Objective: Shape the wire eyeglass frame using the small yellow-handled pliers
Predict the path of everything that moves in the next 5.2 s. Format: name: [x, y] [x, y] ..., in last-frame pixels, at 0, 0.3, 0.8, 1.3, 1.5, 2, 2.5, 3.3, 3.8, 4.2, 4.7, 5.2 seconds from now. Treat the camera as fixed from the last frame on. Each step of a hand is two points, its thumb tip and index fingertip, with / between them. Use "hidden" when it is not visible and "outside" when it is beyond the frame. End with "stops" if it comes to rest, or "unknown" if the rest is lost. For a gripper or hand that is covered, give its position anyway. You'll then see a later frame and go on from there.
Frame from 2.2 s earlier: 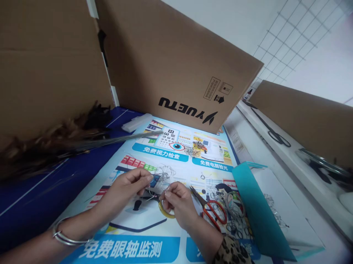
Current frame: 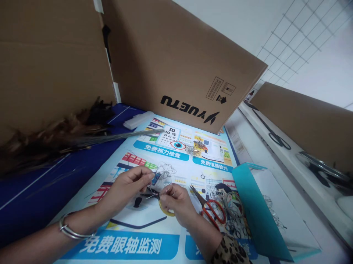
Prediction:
thin silver wire frame: [154, 191] [154, 192] [155, 195] [159, 191] [160, 191] [161, 191] [161, 191] [160, 191] [158, 193] stops
left hand: [154, 174]/[150, 181] [155, 175]/[151, 182] [156, 176]/[153, 183] [153, 181]/[160, 177] [154, 185]/[160, 178] [156, 190]/[161, 180] [157, 188]/[160, 181] [156, 185]/[157, 187] [156, 182]/[154, 182] [154, 180]/[152, 178] [155, 178]/[151, 178] [155, 177]/[149, 174]

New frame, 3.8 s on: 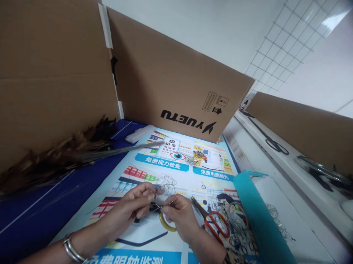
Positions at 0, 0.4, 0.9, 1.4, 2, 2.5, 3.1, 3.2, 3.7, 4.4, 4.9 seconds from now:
left hand: [156, 193]/[154, 194] [154, 192]/[152, 190] [155, 190]/[152, 190] [156, 189]/[150, 186] [160, 187]/[158, 187] [160, 186]/[158, 192] [160, 187]/[157, 191] [160, 187]/[157, 190] [164, 192]/[159, 190] stops

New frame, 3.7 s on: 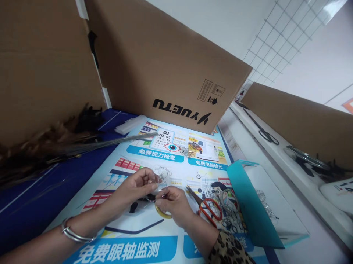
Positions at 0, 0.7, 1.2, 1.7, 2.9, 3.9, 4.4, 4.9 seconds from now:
thin silver wire frame: [155, 194] [156, 193] [156, 192] [159, 192] [148, 197] [136, 215] [141, 215] [140, 219]
yellow-handled pliers: [156, 202] [156, 202] [156, 202] [156, 202] [156, 202] [166, 200] [168, 199] [164, 203]
left hand: [158, 183]/[154, 181] [159, 184]/[154, 182] [158, 184]/[154, 182] [160, 193]/[159, 176] [139, 192]/[138, 200] [135, 203]/[133, 214] [138, 205]/[134, 216] [141, 211]/[137, 221]
right hand: [155, 204]/[158, 199] [155, 204]/[157, 200] [155, 204]/[157, 200] [155, 203]/[158, 199] [162, 198]/[163, 192] [164, 205]/[165, 198] [161, 206]/[161, 202] [157, 210]/[157, 208]

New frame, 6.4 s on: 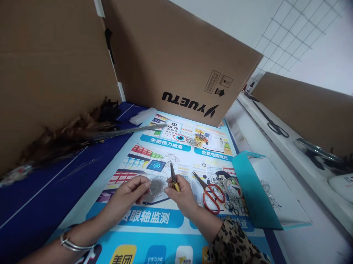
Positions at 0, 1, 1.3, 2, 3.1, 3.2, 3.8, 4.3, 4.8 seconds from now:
thin silver wire frame: [153, 194] [149, 195] [148, 195] [149, 191] [152, 186] [152, 183] [156, 190] [153, 186] [151, 187]
left hand: [151, 182]/[148, 189] [150, 180]/[147, 190] [150, 180]/[147, 188] [149, 181]/[147, 189] [151, 188]/[149, 183] [150, 185]/[147, 183] [153, 189]/[151, 190] [151, 189]/[149, 185] [147, 189]/[153, 182]
right hand: [165, 189]/[168, 183] [163, 198]/[166, 186] [165, 194]/[169, 187] [165, 190]/[169, 185] [169, 186]/[172, 183] [170, 186]/[173, 182] [170, 186]/[173, 182] [170, 186]/[173, 183] [168, 189]/[171, 184]

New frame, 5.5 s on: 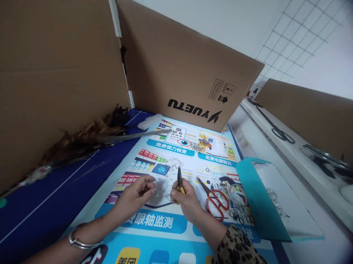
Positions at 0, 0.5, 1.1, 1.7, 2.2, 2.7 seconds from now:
thin silver wire frame: [157, 187] [157, 189] [158, 191] [157, 190] [156, 189] [151, 176]
left hand: [154, 189]/[155, 182] [156, 191]/[160, 174] [156, 190]/[157, 181] [154, 189]/[153, 186] [152, 185]/[151, 184] [147, 170]/[147, 172]
right hand: [172, 192]/[175, 188] [171, 193]/[175, 188] [174, 190]/[177, 187] [173, 190]/[176, 187] [174, 190]/[176, 187] [182, 181]/[181, 183]

